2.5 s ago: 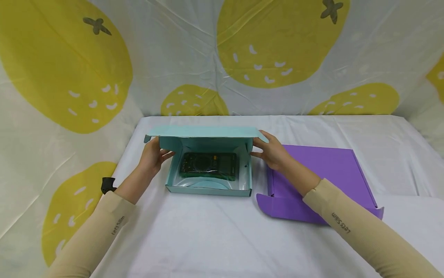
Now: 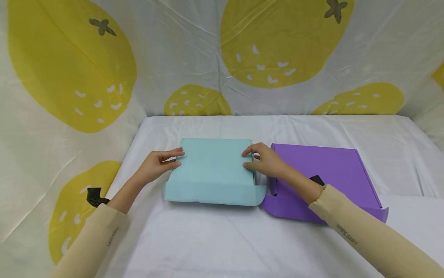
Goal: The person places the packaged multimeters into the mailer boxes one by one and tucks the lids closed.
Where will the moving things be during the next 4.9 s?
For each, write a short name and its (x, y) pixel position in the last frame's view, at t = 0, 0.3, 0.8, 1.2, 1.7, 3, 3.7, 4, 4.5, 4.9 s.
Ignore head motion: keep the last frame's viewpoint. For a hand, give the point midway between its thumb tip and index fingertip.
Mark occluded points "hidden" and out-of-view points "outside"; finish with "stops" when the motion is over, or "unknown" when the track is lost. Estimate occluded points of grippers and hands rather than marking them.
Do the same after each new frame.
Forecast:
left hand: (186, 160) (187, 164) (190, 171) (190, 176) (192, 187) (190, 189) stops
right hand: (249, 162) (243, 168) (238, 181) (238, 184) (242, 185) (247, 188) (250, 186) stops

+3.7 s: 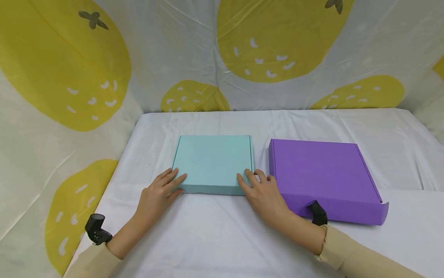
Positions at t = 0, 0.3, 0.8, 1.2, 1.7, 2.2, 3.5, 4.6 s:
left hand: (187, 185) (187, 186) (187, 186) (187, 187) (186, 186) (185, 186) (189, 186) (196, 186)
right hand: (250, 184) (252, 186) (252, 185) (251, 186) (250, 188) (245, 188) (240, 187) (240, 187)

